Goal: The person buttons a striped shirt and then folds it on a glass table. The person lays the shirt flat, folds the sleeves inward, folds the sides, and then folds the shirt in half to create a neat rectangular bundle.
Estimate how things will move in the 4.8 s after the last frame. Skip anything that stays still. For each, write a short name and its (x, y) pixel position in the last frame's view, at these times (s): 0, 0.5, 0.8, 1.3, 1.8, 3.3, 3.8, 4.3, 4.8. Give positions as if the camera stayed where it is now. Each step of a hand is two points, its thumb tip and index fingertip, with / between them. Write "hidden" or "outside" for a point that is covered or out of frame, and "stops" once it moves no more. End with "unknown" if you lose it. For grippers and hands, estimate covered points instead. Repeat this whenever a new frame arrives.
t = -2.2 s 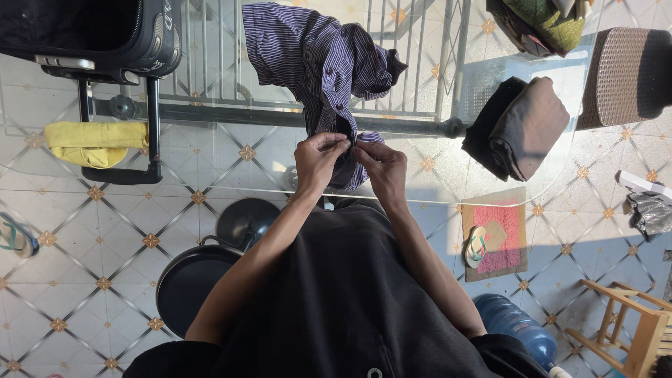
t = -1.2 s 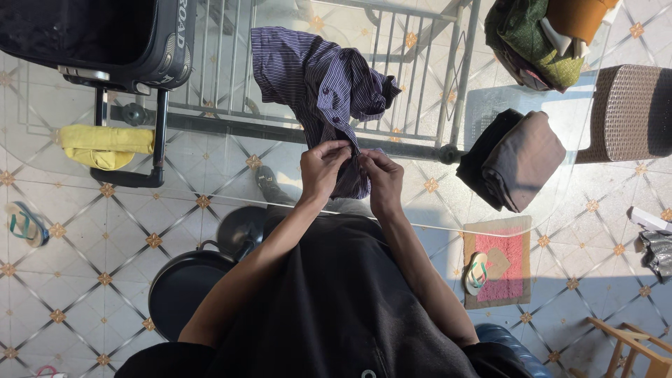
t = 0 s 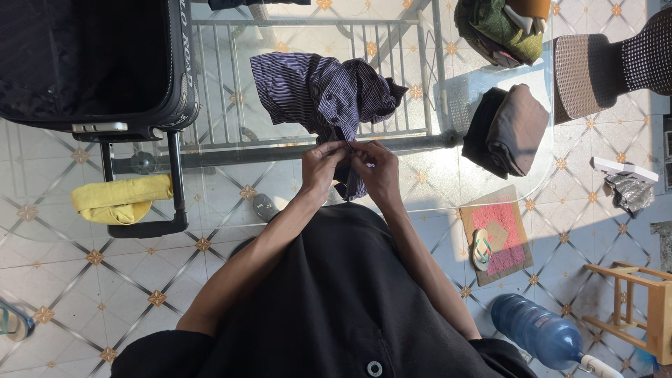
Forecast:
left hand: (345, 149)/(348, 144) (348, 153)/(347, 149) (348, 154)/(347, 152) (344, 156)/(344, 154) (349, 155)/(341, 149) (349, 155)/(348, 157) (349, 155)/(345, 154) (358, 171)/(350, 167) (342, 154)/(341, 143)
right hand: (354, 157)/(351, 143) (358, 157)/(352, 149) (356, 160)/(355, 151) (351, 163)/(353, 155) (356, 161)/(358, 157) (359, 154)/(357, 155) (356, 158)/(355, 159) (372, 139)/(369, 145) (348, 162)/(356, 156)

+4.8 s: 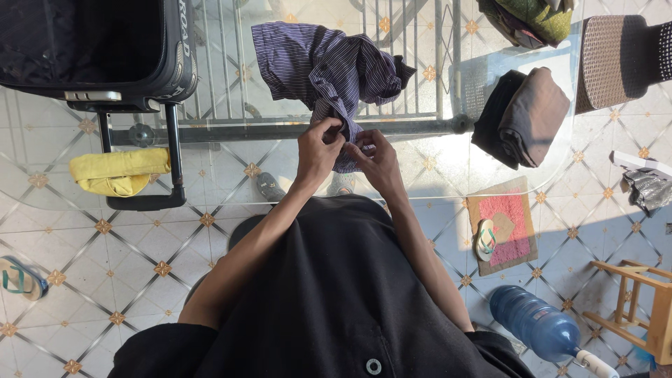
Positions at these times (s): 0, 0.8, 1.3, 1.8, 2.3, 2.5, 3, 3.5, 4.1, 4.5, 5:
left hand: (343, 135)/(342, 124) (344, 140)/(337, 136) (341, 143)/(342, 139) (343, 144)/(343, 139) (342, 145)/(342, 140) (342, 146)/(343, 143) (344, 144)/(345, 141) (344, 146)/(344, 143) (307, 137)/(306, 139) (320, 138)/(319, 139) (340, 144)/(341, 145)
right hand: (348, 145)/(358, 138) (362, 135)/(356, 140) (351, 145)/(353, 143) (353, 144)/(353, 141) (351, 146)/(349, 143) (352, 148)/(351, 146) (353, 145)/(353, 144) stops

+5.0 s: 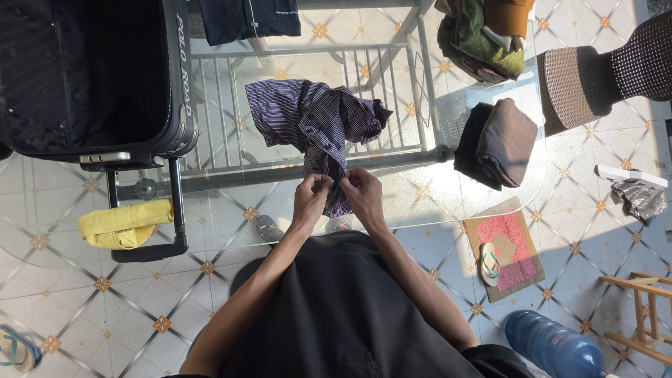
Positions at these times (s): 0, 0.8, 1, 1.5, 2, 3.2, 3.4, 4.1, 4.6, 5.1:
right hand: (344, 179)/(346, 180) (339, 177)/(343, 175) (338, 180)/(340, 177) (339, 181)/(338, 178) (338, 181)/(338, 180) (335, 181)/(339, 177) (334, 181)/(338, 178) (333, 180)/(337, 179) (344, 174)/(345, 183) (360, 153)/(376, 149)

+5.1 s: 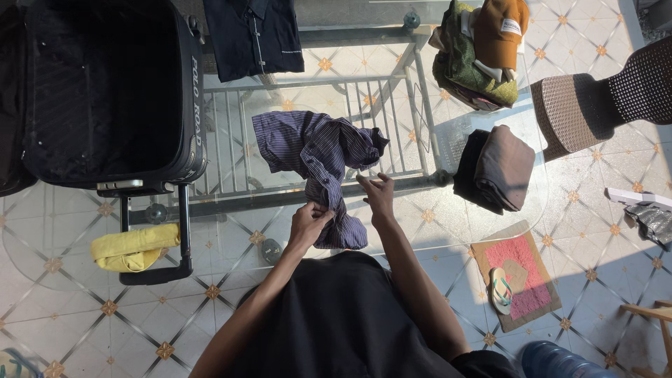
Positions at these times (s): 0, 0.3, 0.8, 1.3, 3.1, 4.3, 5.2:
purple striped shirt: (323, 160) (323, 162) (315, 167) (313, 173) (362, 82) outside (318, 165)
left hand: (333, 212)/(327, 214) (325, 211)/(326, 214) (306, 152)/(287, 138) (292, 159)/(287, 148) (317, 65)/(284, 26) outside (247, 237)/(215, 221)
right hand: (359, 179)/(375, 175) (362, 156)/(363, 149) (316, 188)/(314, 178) (348, 167)/(350, 131) (461, 18)/(469, 1) (572, 22)/(583, 13) (342, 277)/(327, 263)

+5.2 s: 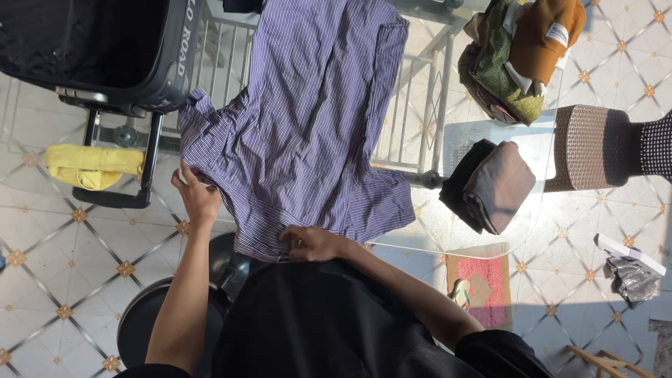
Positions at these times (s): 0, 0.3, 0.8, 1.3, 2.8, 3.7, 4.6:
purple striped shirt: (304, 131) (298, 143) (306, 151) (303, 147) (332, 126) (308, 142) (307, 158)
left hand: (212, 186)/(181, 161) (242, 214)/(223, 217) (203, 192)/(195, 195) (216, 208)/(209, 208) (256, 212)/(212, 210) (155, 202)/(147, 203) (156, 214)/(161, 214)
right hand: (296, 252)/(286, 235) (348, 181)/(371, 156) (376, 217)/(377, 219) (392, 186)/(405, 180) (381, 207)/(378, 205) (368, 240)/(378, 216) (350, 264)/(356, 267)

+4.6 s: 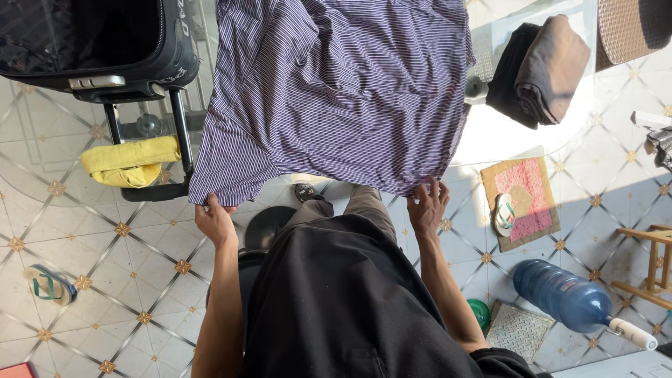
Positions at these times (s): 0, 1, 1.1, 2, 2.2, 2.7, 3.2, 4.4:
purple striped shirt: (341, 94) (358, 58) (359, 62) (355, 73) (355, 75) (355, 38) outside (332, 73)
left hand: (211, 194)/(215, 193) (248, 65)/(225, 55) (260, 115)/(233, 101) (280, 25)/outside (265, 0)/outside outside outside (233, 200)/(243, 195)
right hand: (410, 194)/(417, 195) (467, 124)/(467, 121) (477, 119)/(477, 115) (387, 7)/outside (396, 9)/outside outside outside (458, 144)/(454, 135)

